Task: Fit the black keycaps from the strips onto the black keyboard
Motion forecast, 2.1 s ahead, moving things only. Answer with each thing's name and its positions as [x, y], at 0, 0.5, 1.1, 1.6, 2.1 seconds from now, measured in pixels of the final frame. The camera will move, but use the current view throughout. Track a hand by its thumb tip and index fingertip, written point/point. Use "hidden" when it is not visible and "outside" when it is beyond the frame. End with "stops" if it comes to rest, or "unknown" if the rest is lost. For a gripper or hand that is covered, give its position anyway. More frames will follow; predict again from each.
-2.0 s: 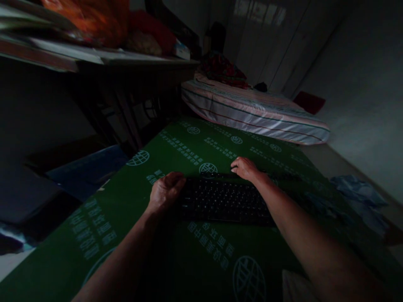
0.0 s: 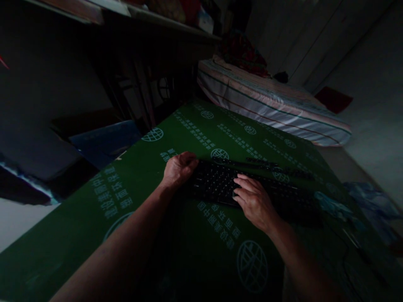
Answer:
right hand: [236, 196]/[233, 197] [236, 197]/[232, 198] [233, 201]/[230, 196] [230, 205]/[229, 194] [232, 204]/[233, 193]

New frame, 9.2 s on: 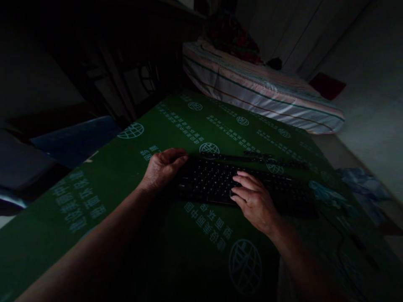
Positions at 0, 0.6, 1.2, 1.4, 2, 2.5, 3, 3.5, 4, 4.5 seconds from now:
right hand: [233, 194]/[230, 196] [233, 195]/[230, 198] [227, 204]/[226, 192] [225, 206]/[225, 193] [227, 204]/[229, 192] [230, 203]/[230, 194] [256, 188]/[251, 183] stops

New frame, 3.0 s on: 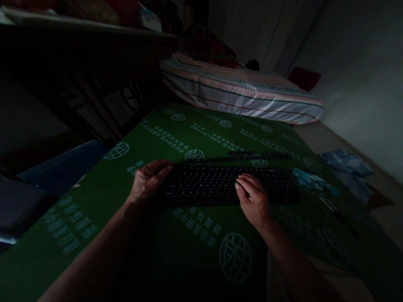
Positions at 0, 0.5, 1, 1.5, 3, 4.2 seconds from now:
black keycap: hidden hidden hidden hidden [227, 153] [227, 193]
right hand: [239, 185]/[234, 181] [238, 184]/[233, 182] [238, 184]/[232, 182] [238, 185]/[232, 182] [228, 155]/[227, 156] [229, 194]/[226, 194]

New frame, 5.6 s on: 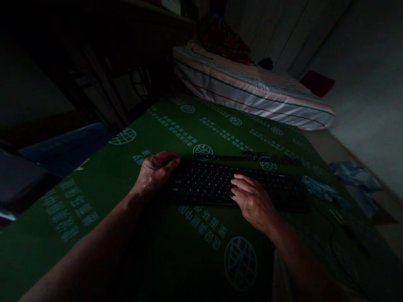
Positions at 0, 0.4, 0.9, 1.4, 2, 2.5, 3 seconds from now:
right hand: [234, 195]/[230, 197] [235, 195]/[230, 196] [237, 196]/[228, 195] [236, 199]/[229, 195] [228, 207]/[229, 193] [227, 207]/[230, 195] [261, 184]/[257, 181]

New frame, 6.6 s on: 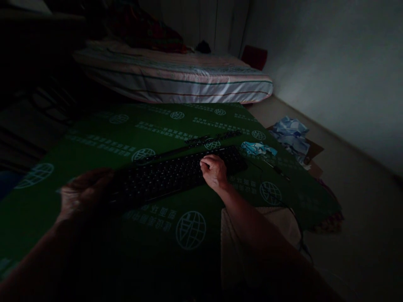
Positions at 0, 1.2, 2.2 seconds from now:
left hand: [112, 176]/[111, 172] [105, 179]/[108, 178] [103, 181]/[108, 179]
right hand: [203, 163]/[199, 166] [199, 167]/[195, 168] [188, 145]/[186, 150]

